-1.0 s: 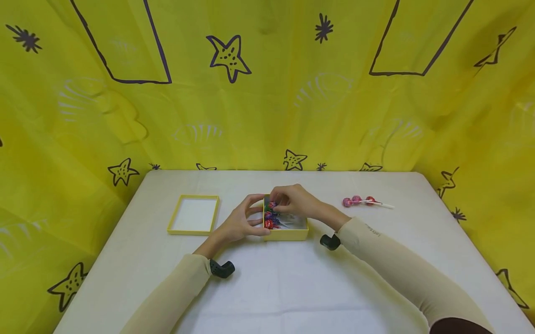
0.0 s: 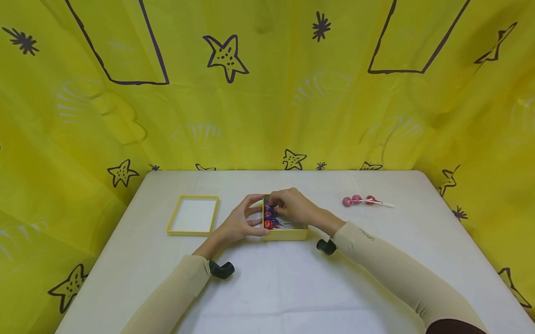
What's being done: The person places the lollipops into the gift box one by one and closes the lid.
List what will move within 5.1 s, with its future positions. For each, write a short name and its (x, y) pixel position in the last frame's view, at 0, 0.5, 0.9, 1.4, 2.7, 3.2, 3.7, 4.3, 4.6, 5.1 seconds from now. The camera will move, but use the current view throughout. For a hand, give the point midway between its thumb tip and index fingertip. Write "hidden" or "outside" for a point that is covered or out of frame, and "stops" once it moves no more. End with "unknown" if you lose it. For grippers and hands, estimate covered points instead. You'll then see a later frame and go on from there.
right hand: (276, 210) (276, 209) (276, 210) (281, 206) (337, 197) (349, 201) stops

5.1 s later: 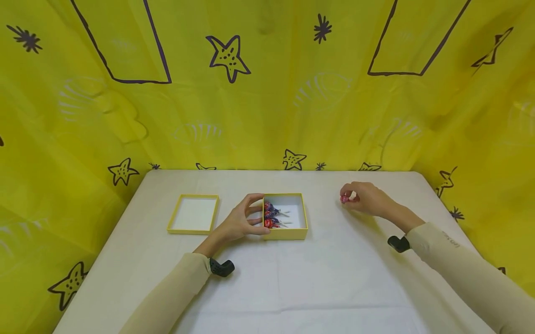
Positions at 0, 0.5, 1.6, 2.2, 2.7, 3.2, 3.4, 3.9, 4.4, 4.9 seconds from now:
pink wrapped lollipop: (344, 199) (337, 188) (311, 179) (283, 194) (278, 208) (276, 211) (276, 212) (276, 212) stops
right hand: (349, 203) (340, 193) (315, 182) (287, 198) (281, 210) (280, 215) (279, 215) (279, 216) (280, 216) (281, 212)

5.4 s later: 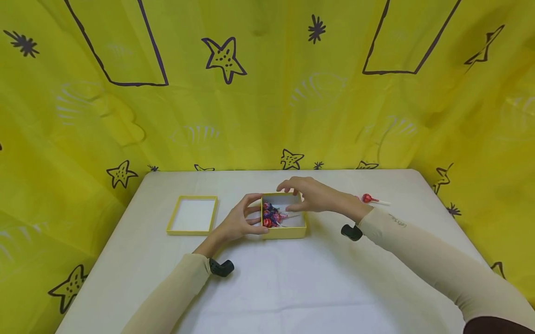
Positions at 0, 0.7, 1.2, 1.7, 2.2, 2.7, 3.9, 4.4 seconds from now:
pink wrapped lollipop: (354, 200) (354, 200) (354, 200) (354, 200) (354, 199) (354, 199) (343, 188) (328, 181)
right hand: (286, 201) (321, 187) (347, 186) (355, 196) (356, 203) (357, 203) (346, 193) (331, 183)

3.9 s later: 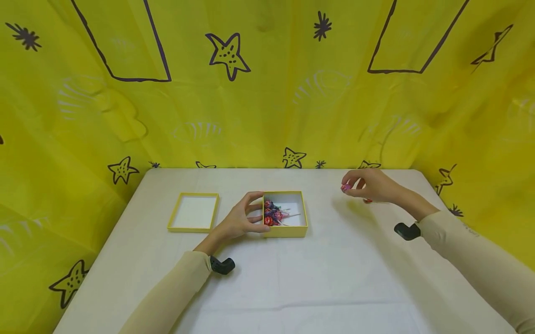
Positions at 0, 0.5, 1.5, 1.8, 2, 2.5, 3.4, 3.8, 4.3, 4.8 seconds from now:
pink wrapped lollipop: (346, 187) (331, 180) (303, 179) (289, 186) (282, 193) (278, 203) (276, 207) stops
right hand: (349, 192) (334, 183) (306, 183) (292, 189) (285, 195) (282, 205) (279, 212) (278, 213) (278, 213) (280, 207)

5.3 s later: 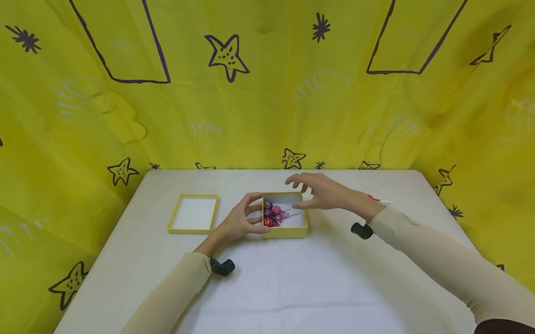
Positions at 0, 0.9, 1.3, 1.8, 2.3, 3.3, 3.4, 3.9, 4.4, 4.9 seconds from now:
red wrapped lollipop: (370, 197) (370, 197) (370, 197) (370, 197) (370, 197) (367, 198) (367, 198) (366, 193) (356, 183) (345, 169)
right hand: (294, 196) (354, 187) (367, 190) (370, 195) (369, 200) (371, 201) (371, 201) (369, 198) (359, 187) (349, 173)

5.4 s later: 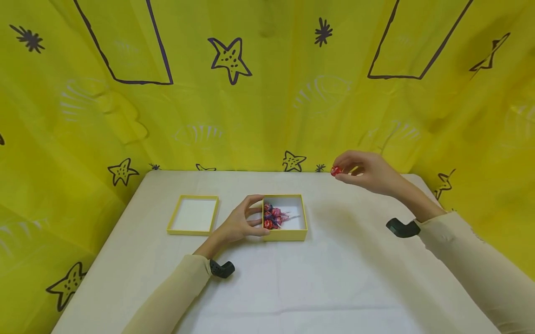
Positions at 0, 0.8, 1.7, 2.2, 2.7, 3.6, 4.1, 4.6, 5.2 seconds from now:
red wrapped lollipop: (336, 171) (288, 193) (278, 220) stops
left hand: (270, 215) (270, 214) (270, 214) (271, 214) (271, 214) (271, 214) (271, 214) (271, 212) (255, 204)
right hand: (339, 175) (291, 197) (281, 223) (280, 224) (280, 224) (281, 224) (282, 224) (281, 213) (282, 204)

